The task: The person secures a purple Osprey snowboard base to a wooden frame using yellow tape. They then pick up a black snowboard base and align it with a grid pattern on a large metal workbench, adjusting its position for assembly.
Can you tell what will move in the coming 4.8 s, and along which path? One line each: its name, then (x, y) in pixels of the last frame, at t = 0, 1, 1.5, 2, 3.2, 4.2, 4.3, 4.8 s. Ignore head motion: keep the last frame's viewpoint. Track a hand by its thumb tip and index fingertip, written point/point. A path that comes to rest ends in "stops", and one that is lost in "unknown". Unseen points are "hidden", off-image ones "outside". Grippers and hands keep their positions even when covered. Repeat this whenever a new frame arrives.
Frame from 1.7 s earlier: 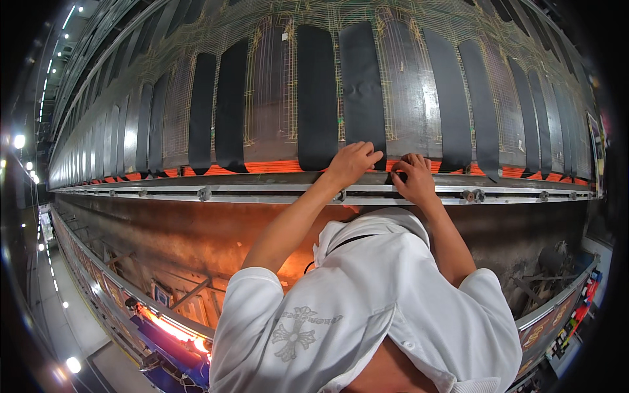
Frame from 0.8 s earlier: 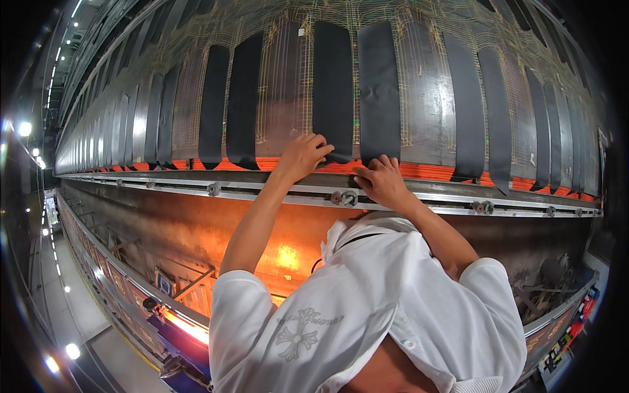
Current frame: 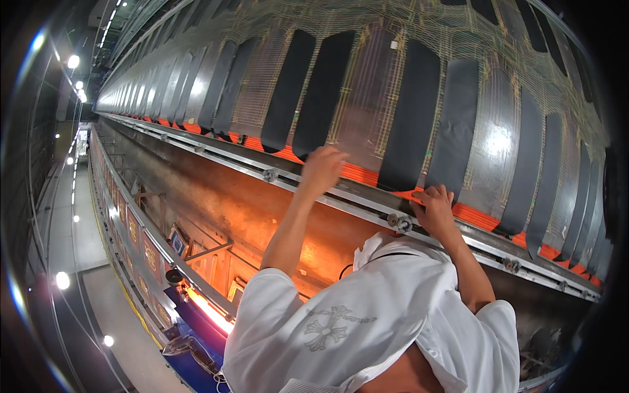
left hand: (341, 166)/(346, 158) (314, 158)/(320, 145) (319, 161)/(328, 153) (323, 161)/(334, 152) (274, 154)/(263, 134) (262, 168)/(260, 160) (258, 171)/(257, 162) (268, 154)/(268, 149)
right hand: (412, 204)/(415, 196) (326, 173)/(331, 169) (328, 175)/(332, 173) (325, 178)/(331, 175) (311, 174)/(313, 163) (298, 172)/(296, 167) (297, 172)/(294, 167) (310, 166)/(308, 159)

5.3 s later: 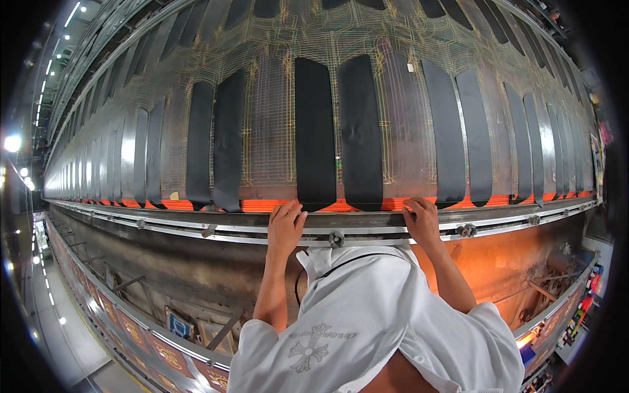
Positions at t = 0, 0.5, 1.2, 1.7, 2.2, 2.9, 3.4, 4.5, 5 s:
left hand: (305, 214)/(300, 206) (252, 223)/(249, 219) (278, 221)/(277, 216) (279, 215)/(276, 214) (277, 215)/(275, 215) (277, 215)/(275, 214) (281, 213)/(278, 213) (280, 212)/(278, 212) (276, 213)/(273, 212)
right hand: (406, 211)/(407, 203) (357, 208)/(357, 203) (351, 210)/(352, 205) (346, 211)/(346, 204) (342, 214)/(341, 203) (342, 215)/(340, 203) (346, 212)/(344, 207) (347, 211)/(346, 207) (343, 215)/(345, 202)

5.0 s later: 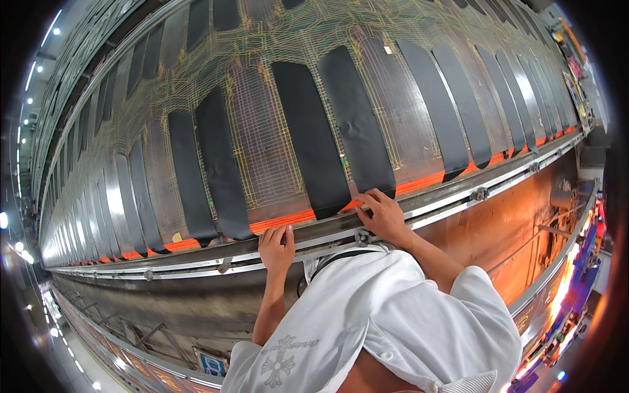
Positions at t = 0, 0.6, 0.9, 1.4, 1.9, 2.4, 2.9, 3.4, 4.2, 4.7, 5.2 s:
right hand: (359, 210)/(358, 197) (357, 204)/(353, 196) (356, 203)/(354, 200) (357, 200)/(358, 199) (353, 210)/(353, 201) (357, 210)/(357, 198) (358, 207)/(358, 199) (357, 209)/(357, 200) (323, 201)/(330, 199) (308, 198)/(316, 193) (308, 207)/(310, 202)

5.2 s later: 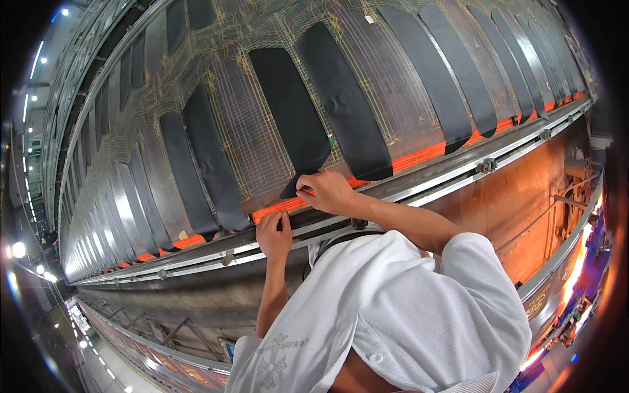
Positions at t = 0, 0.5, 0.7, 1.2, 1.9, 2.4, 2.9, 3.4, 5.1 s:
black fabric strip with angled ends: (292, 118) (294, 120) (299, 127) (302, 120) (307, 106) (303, 119) (297, 125) (293, 126) (306, 105)
left hand: (285, 214)/(282, 214) (286, 214)/(283, 214) (287, 214)/(285, 214) (289, 213)/(286, 213) (290, 212)/(287, 210) (290, 212)/(288, 213) (286, 214)/(284, 214) (284, 213)/(281, 214) (293, 204)/(289, 198)
right hand: (302, 192)/(304, 188) (318, 188)/(326, 189) (342, 167)/(339, 181) (339, 179)/(346, 186) (357, 164)/(348, 169) (345, 172)/(352, 180) (335, 171)/(334, 178) (333, 170)/(328, 179) (345, 154)/(343, 161)

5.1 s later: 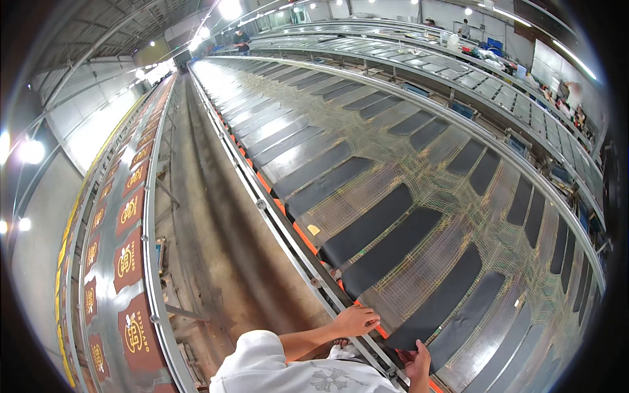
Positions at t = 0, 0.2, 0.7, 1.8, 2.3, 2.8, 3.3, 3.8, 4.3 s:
left hand: (378, 324)/(379, 319) (400, 326)/(405, 310) (445, 336)/(436, 322) (444, 328)/(438, 319) (491, 358)/(499, 362) (476, 243)/(499, 222) (437, 158)/(443, 142) (444, 168)/(445, 142) (419, 320)/(413, 319)
right hand: (420, 343)/(412, 344) (418, 342)/(412, 341) (416, 341)/(415, 336) (416, 340)/(408, 339) (409, 341)/(405, 339) (409, 338)/(402, 339) (405, 340)/(398, 340) (408, 341)/(402, 340) (410, 342)/(406, 346)

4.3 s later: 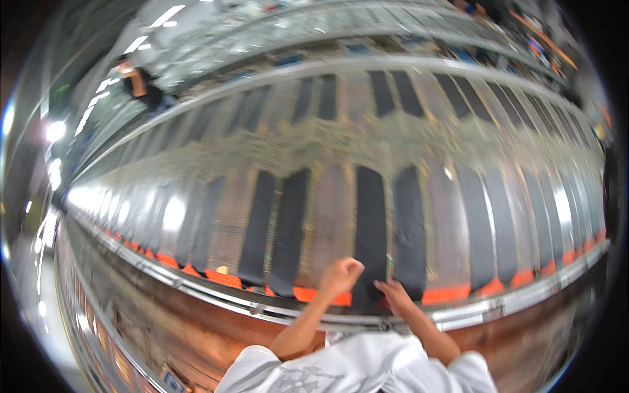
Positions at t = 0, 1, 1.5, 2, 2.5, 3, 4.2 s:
left hand: (360, 266)/(356, 268) (346, 300)/(338, 304) (348, 277)/(346, 279) (379, 203)/(373, 204) (370, 215)/(363, 223) (328, 304)/(323, 308) (386, 244)/(383, 226)
right hand: (375, 285)/(376, 289) (386, 224)/(390, 226) (422, 233)/(423, 236) (451, 297)/(455, 295) (448, 289)/(451, 285) (386, 227)/(390, 230) (387, 311)/(391, 310)

